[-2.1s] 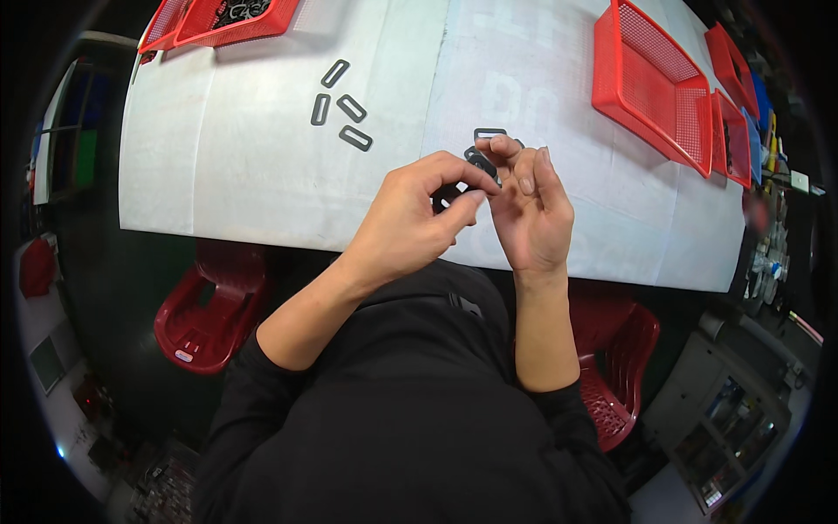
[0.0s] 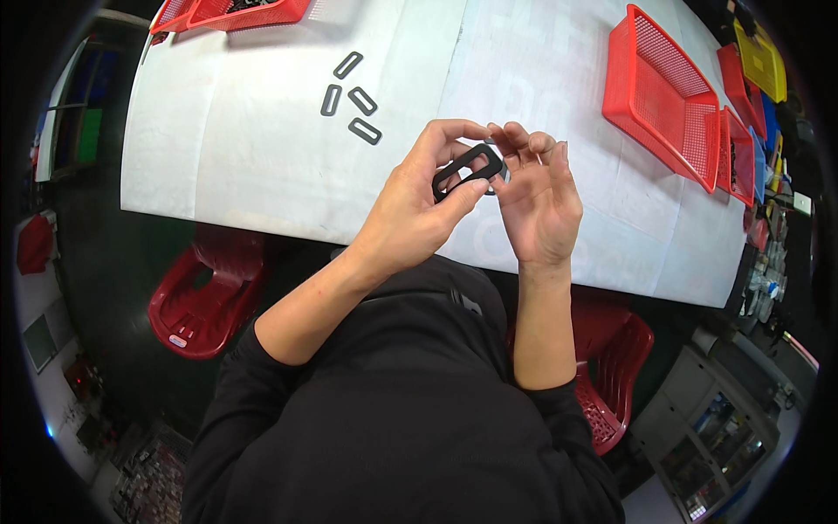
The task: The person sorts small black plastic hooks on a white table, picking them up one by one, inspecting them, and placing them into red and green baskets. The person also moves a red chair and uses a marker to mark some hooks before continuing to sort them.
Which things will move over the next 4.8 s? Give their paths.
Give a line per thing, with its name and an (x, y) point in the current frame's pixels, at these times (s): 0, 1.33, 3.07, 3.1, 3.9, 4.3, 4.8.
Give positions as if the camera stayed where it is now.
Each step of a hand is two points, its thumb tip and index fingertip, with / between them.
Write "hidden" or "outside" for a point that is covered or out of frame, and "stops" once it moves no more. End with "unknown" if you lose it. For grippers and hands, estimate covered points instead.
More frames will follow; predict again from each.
black plastic slotted buckle: (467, 172) hidden (452, 155) (454, 159) (503, 171) (511, 176) hidden
black plastic slotted buckle: (348, 64) (348, 64) (348, 64) (348, 64) (348, 64) (346, 54) (440, 109)
left hand: (489, 183)/(487, 140) (500, 206)/(513, 199) (461, 167)/(462, 117) (463, 171)/(467, 121) (412, 135)/(411, 108) (353, 65)/(336, 58) (436, 108)/(442, 97)
right hand: (570, 146)/(538, 149) (579, 37)/outside (493, 139)/(468, 146) (487, 142)/(466, 150) (512, 145)/(503, 159) (518, 158)/(511, 185) (498, 143)/(488, 156)

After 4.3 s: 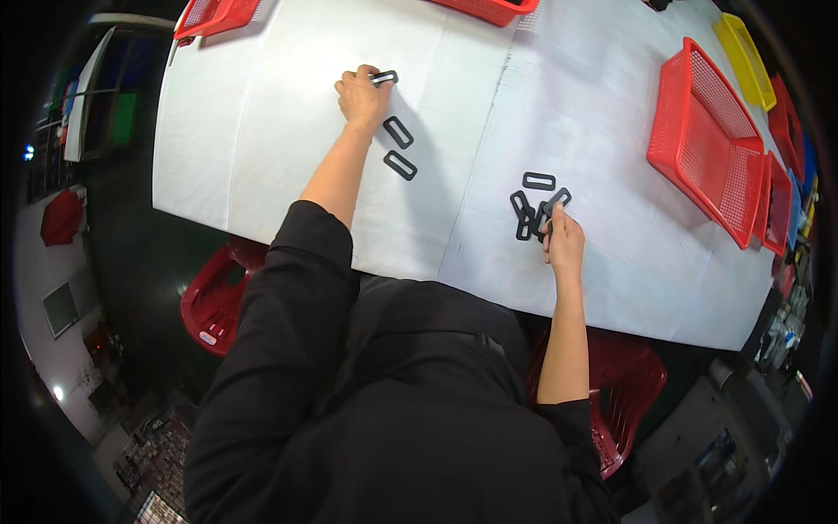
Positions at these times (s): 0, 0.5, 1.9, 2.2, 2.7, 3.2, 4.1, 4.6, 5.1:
black plastic slotted buckle: (382, 79) (478, 184) (388, 298) (405, 316) (449, 288) (453, 280) (556, 230) hidden hidden
black plastic slotted buckle: (398, 132) (398, 132) (398, 132) (398, 132) (398, 132) (398, 132) (412, 131) (480, 204) (489, 270)
left hand: (390, 87)/(373, 78) (474, 164)/(482, 148) (331, 159)/(389, 125) (354, 150)/(401, 128) (443, 216)/(455, 216) (431, 205)/(457, 213) (417, 136)/(406, 120) (489, 200)/(486, 172) (469, 231)/(490, 213)
right hand: (556, 205)/(545, 230) (535, 205)/(524, 213) (430, 284)/(415, 255) (430, 292)/(428, 264) (511, 239)/(459, 258) (503, 240)/(465, 253) (552, 221)/(563, 214) (507, 237)/(516, 218) (527, 259)/(514, 243)

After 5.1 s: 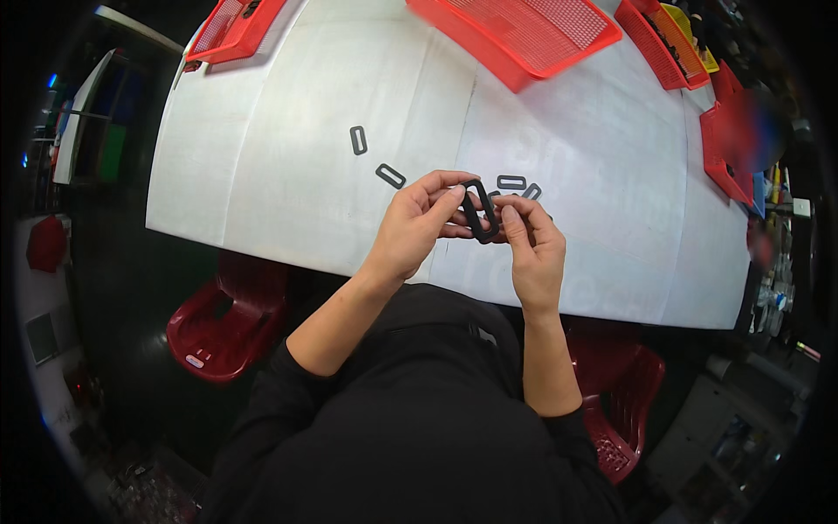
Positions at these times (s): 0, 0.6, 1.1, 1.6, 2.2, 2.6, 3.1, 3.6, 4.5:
black plastic slotted buckle: (479, 210) (492, 211) (495, 215) (494, 217) (458, 219) (460, 220) (446, 223) (451, 228) (479, 222)
left hand: (459, 188)/(473, 180) (461, 204)/(473, 199) unknown
right hand: (509, 208)/(496, 201) (509, 228)/(507, 213) (538, 210)/(508, 217) (518, 214)/(504, 220) (530, 156)/(494, 117) (533, 179)/(498, 118) (521, 184)/(484, 111) (543, 194)/(495, 112) (582, 218)/(545, 122)

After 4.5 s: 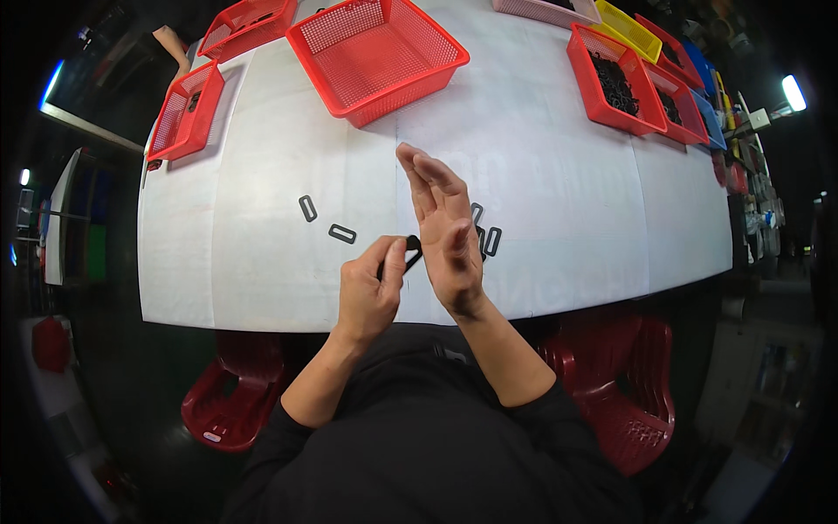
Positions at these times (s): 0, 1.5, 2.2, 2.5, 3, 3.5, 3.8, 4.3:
black plastic slotted buckle: (342, 233) (340, 233) (396, 242) (395, 236) (411, 268) (401, 285) hidden hidden
left hand: (401, 243)/(408, 250) (344, 244)/(337, 226) (412, 240)/(408, 236) (399, 238)/(409, 241) (403, 243)/(411, 246) (392, 255)/(401, 254) (365, 243)/(378, 241) (375, 255)/(384, 259)
right hand: (459, 227)/(417, 153) (496, 218)/(501, 210) (452, 187)/(435, 174) (415, 184)/(397, 152) (433, 171)/(409, 115) (413, 181)/(387, 112) (381, 224)/(360, 135) (384, 242)/(363, 156)

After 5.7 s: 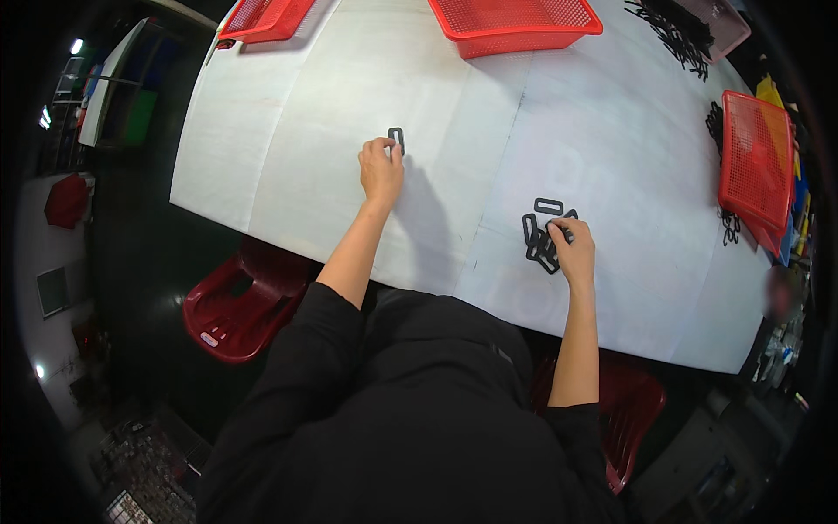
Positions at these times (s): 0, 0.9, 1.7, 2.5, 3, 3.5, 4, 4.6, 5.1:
black plastic slotted buckle: (395, 141) (514, 220) (512, 240) (533, 255) hidden hidden hidden (458, 156) (438, 175)
left hand: (404, 150)/(398, 149) (500, 210)/(522, 214) (513, 238)/(517, 256) (527, 255)/(533, 263) (425, 57)/(441, 16) outside (443, 28)/(488, 2) (284, 115)/(307, 69) (258, 115)/(310, 63)
right hand: (555, 225)/(556, 225) (552, 204)/(534, 189) (563, 218)/(547, 194) (604, 168)/(576, 124) (455, 179)/(433, 167) (411, 238)/(382, 215) (388, 233)/(363, 225) (462, 199)/(444, 166) (385, 241)/(356, 219)

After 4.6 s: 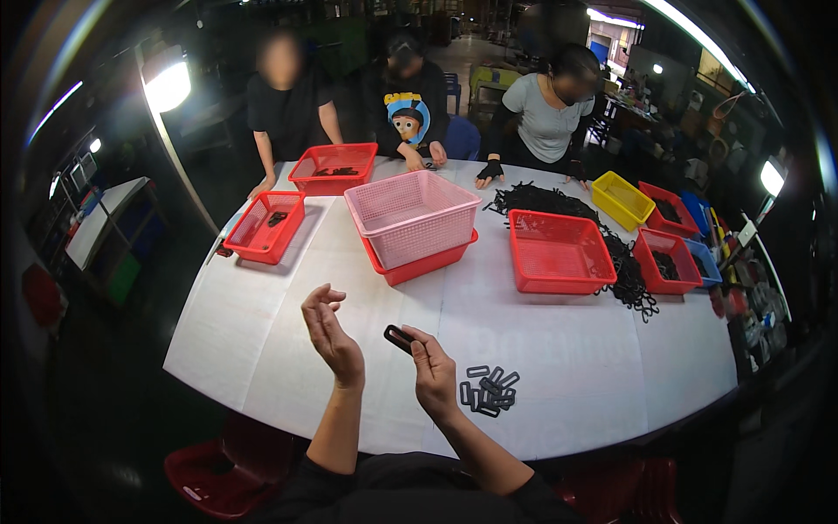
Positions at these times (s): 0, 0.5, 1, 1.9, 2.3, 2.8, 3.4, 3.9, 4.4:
black plastic slotted buckle: (402, 341) (391, 354) (379, 367) hidden hidden hidden hidden hidden hidden
bunch of black plastic buckles: (490, 390) (490, 390) (490, 390) (491, 384) (498, 388) (497, 383) (474, 377) (449, 376) (443, 377)
small stack of black plastic buckles: hidden hidden hidden hidden hidden hidden (511, 369) (502, 360) (487, 356)
left hand: (320, 305)/(329, 286) (296, 307)/(320, 285) (307, 308)/(331, 292) (474, 385)/(471, 361) (485, 397)/(489, 369) (481, 390)/(488, 377) (461, 354)/(475, 365) (446, 361)/(457, 363) (431, 356)/(450, 361)
right hand: (404, 349)/(393, 336) (368, 374)/(355, 355) (389, 371)/(381, 358) (485, 401)/(516, 388) (489, 418)/(520, 390) (495, 404)/(511, 388) (479, 376)/(492, 376) (495, 369)/(512, 360) (479, 364)/(491, 356)

